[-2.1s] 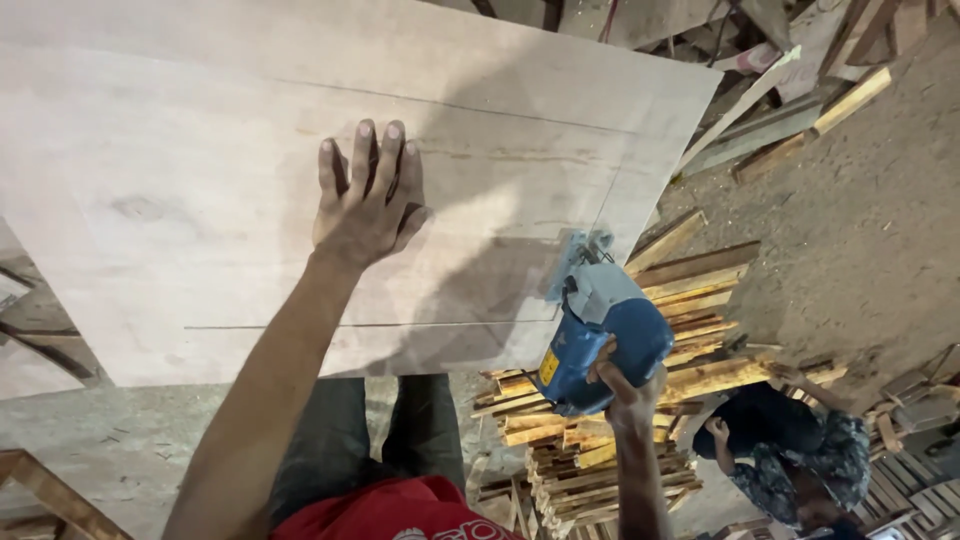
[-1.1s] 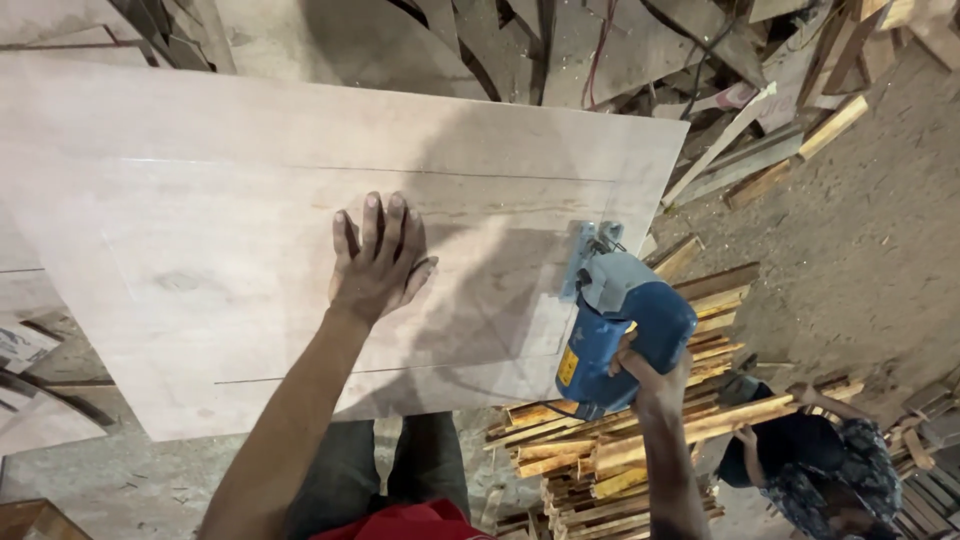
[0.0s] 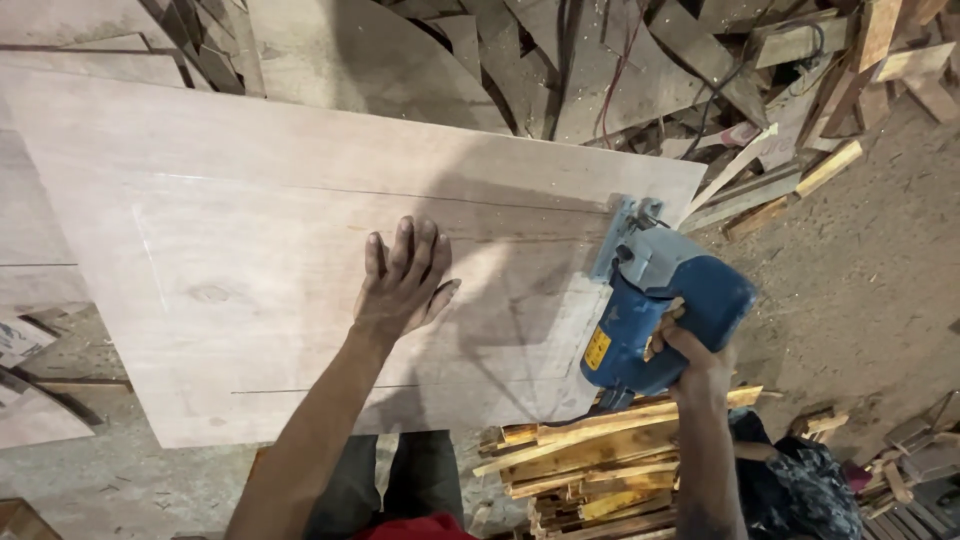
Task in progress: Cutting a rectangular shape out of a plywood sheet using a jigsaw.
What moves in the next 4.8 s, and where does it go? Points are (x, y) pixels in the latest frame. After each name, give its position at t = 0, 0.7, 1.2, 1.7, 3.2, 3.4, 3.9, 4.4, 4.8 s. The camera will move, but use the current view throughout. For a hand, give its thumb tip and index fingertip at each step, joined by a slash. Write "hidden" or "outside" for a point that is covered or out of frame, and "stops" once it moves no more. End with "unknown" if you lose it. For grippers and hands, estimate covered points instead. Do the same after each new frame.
blue jigsaw: (660, 300) (684, 298) (694, 261) (691, 247) (664, 220) (656, 220) (635, 213) (640, 216) (618, 213)
plywood sheet with marked rectangle: (367, 282) (363, 280) (367, 282) (367, 283) (353, 311) (347, 311) (334, 312) (329, 311) (339, 297)
left hand: (457, 278)/(442, 233) (458, 278)/(444, 231) (457, 280)/(442, 230) (456, 280)/(443, 232) (406, 255)/(382, 251) (406, 257)/(382, 253) (400, 259)/(378, 249) (404, 270)/(382, 257) (326, 397)/(267, 435)
right hand: (668, 330)/(677, 309) (693, 328)/(698, 311) (735, 319)/(738, 291) (742, 298)/(733, 271) (711, 265)/(703, 233) (704, 263)/(695, 232) (679, 259)/(683, 236) (687, 260)/(673, 220) (663, 248)/(652, 208)

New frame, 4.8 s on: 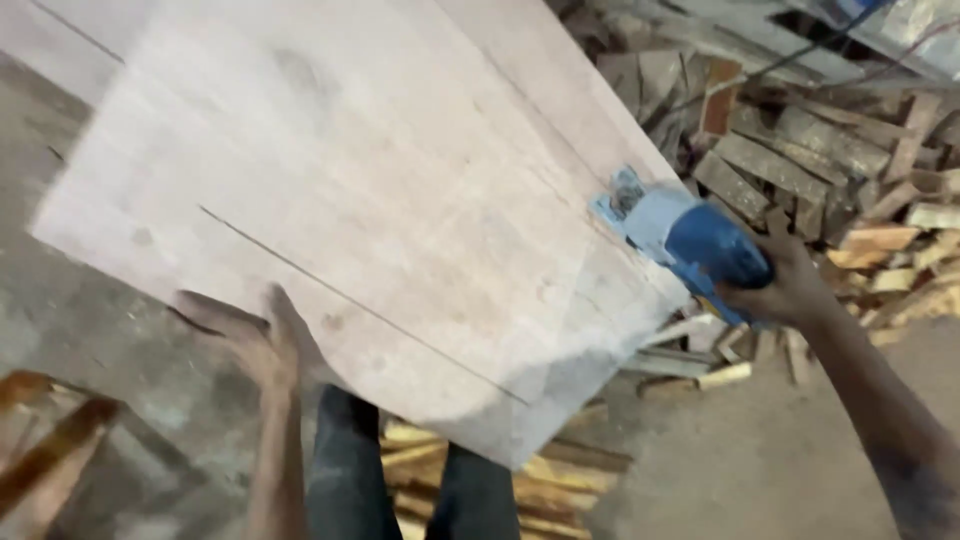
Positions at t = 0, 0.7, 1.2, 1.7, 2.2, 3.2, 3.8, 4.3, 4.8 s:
blue jigsaw: (690, 243) (737, 198) (737, 190) (730, 175) (724, 153) (695, 110) (674, 77) (653, 48) (624, 9)
plywood sheet with marked rectangle: (382, 187) (408, 138) (400, 133) (389, 124) (390, 120) (389, 110) (398, 119) stops
left hand: (290, 279)/(190, 278) (300, 226)/(211, 251) (296, 230)/(205, 256) (294, 229)/(198, 249) (294, 233)/(196, 251) (293, 233)/(201, 245) (307, 238)/(210, 252) (310, 241)/(225, 254) (312, 242)/(218, 254)
right hand: (719, 286)/(720, 251) (767, 245)/(760, 211) (757, 231)/(763, 212) (753, 219)/(756, 188) (743, 199)/(751, 174) (721, 153)/(725, 124) (702, 109)/(704, 81) (683, 91)/(684, 57) (663, 54)/(655, 21)

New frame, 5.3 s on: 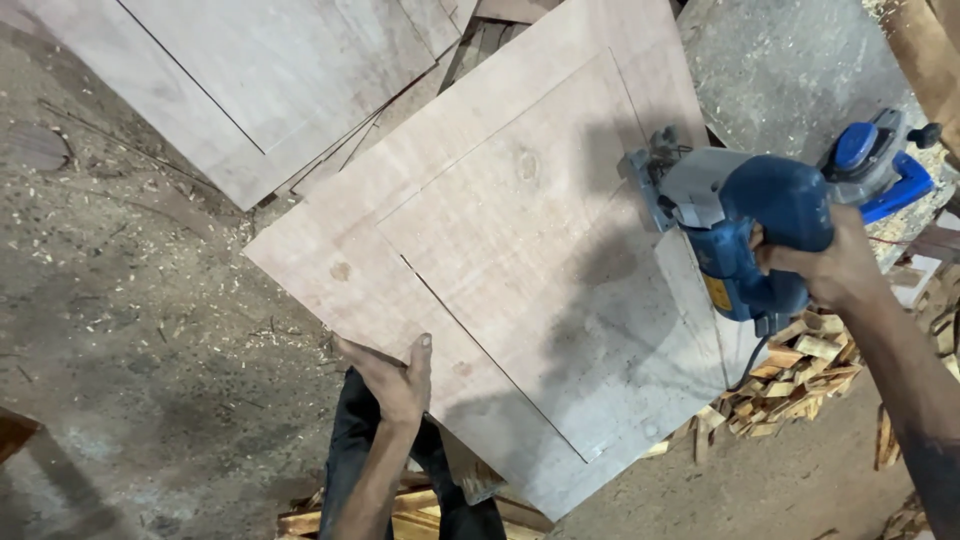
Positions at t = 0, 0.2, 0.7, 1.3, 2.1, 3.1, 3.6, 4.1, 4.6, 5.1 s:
blue jigsaw: (739, 222) (731, 214) (725, 183) (718, 141) (701, 91) (853, 350) (584, 490) (489, 437) (442, 363) (450, 358)
plywood sheet with marked rectangle: (522, 252) (519, 254) (522, 256) (526, 253) (530, 248) (551, 263) (591, 268) (567, 241) (537, 207) (541, 215)
left hand: (426, 340)/(337, 339) (425, 339)/(334, 337) (425, 336)/(338, 328) (427, 336)/(339, 329) (427, 336)/(345, 328) (421, 326)/(339, 327) (345, 271)/(288, 236) (312, 185)/(296, 205) (320, 192)/(300, 209) (320, 195)/(300, 209)
right hand: (765, 258)/(763, 236) (763, 248)/(759, 231) (758, 215)/(751, 196) (744, 170)/(742, 148) (735, 125)/(727, 94) (901, 373)/(906, 348) (762, 358)/(764, 358) (539, 532)/(559, 506) (466, 456)/(486, 397) (474, 441)/(488, 398)

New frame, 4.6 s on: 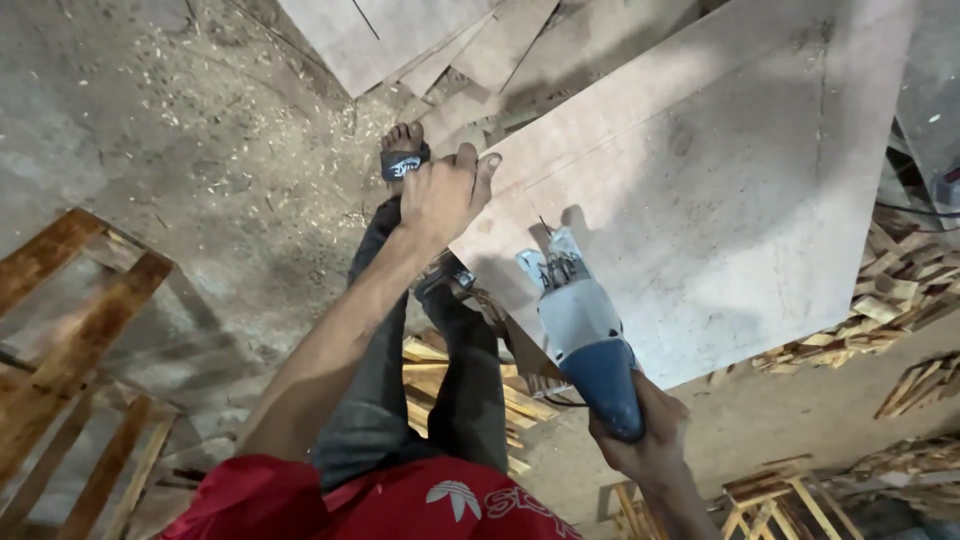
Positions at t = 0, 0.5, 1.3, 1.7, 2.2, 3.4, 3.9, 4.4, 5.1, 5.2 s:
blue jigsaw: (585, 333) (591, 329) (558, 277) (547, 260) (545, 262) (482, 271) (493, 261) (511, 250) (543, 239) (545, 236)
plywood sheet with marked rectangle: (698, 210) (696, 215) (681, 191) (690, 200) (701, 206) (699, 183) (693, 167) (704, 154) (713, 145) (712, 146)
left hand: (493, 158)/(465, 164) (492, 160)/(466, 164) (491, 156)/(468, 167) (490, 155)/(470, 162) (487, 157)/(467, 168) (469, 190)/(459, 191) (474, 196)/(459, 196) (475, 206)/(458, 205) (485, 226)/(456, 219) (485, 228)/(456, 219)
right hand: (597, 409)/(622, 370) (603, 398)/(620, 369) (564, 339)/(575, 318) (555, 326)/(567, 305) (549, 331)/(558, 306) (468, 309)/(485, 292) (483, 305)/(503, 289) (510, 288)/(530, 274) (546, 278)/(570, 264) (550, 277)/(574, 262)

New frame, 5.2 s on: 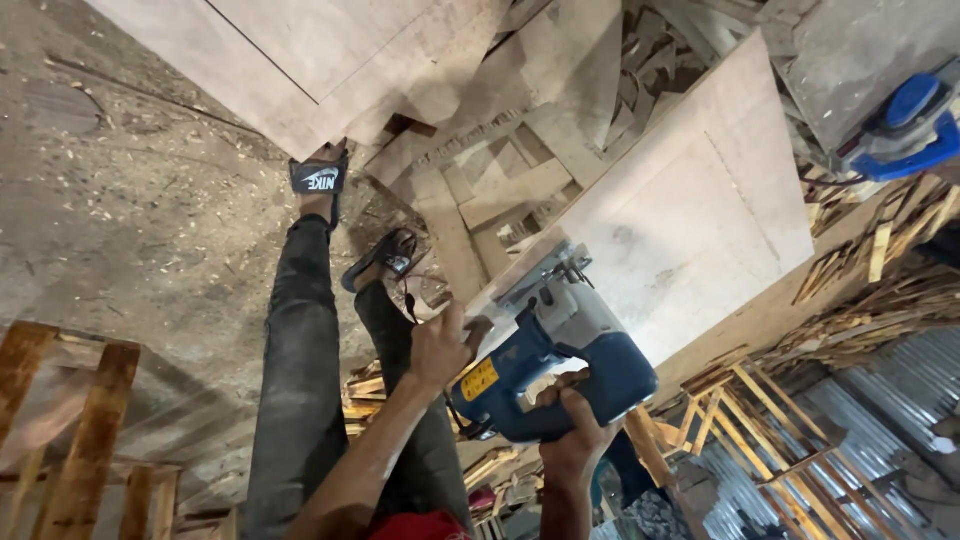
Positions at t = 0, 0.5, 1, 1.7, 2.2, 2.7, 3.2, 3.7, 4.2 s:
blue jigsaw: (555, 353) (572, 343) (588, 330) (614, 320) (631, 320) (632, 302) (647, 279) (660, 259) (670, 265)
plywood sheet with marked rectangle: (672, 237) (677, 237) (682, 235) (685, 232) (688, 234) (690, 226) (691, 230) (687, 228) (687, 241)
left hand: (489, 323)/(462, 320) (490, 331)/(465, 327) (489, 332)/(467, 333) (498, 332)/(480, 320) (521, 316)/(515, 289) (521, 310)/(514, 290) (522, 315)/(516, 296) (524, 313)/(516, 297) (524, 317)/(515, 305)
right hand: (568, 393)/(583, 371) (589, 382)/(603, 361) (605, 364)/(616, 344) (632, 358)/(644, 335) (655, 356)/(666, 331) (649, 340)/(661, 315) (668, 318)/(678, 296) (682, 291)/(691, 267) (688, 298)/(695, 271)

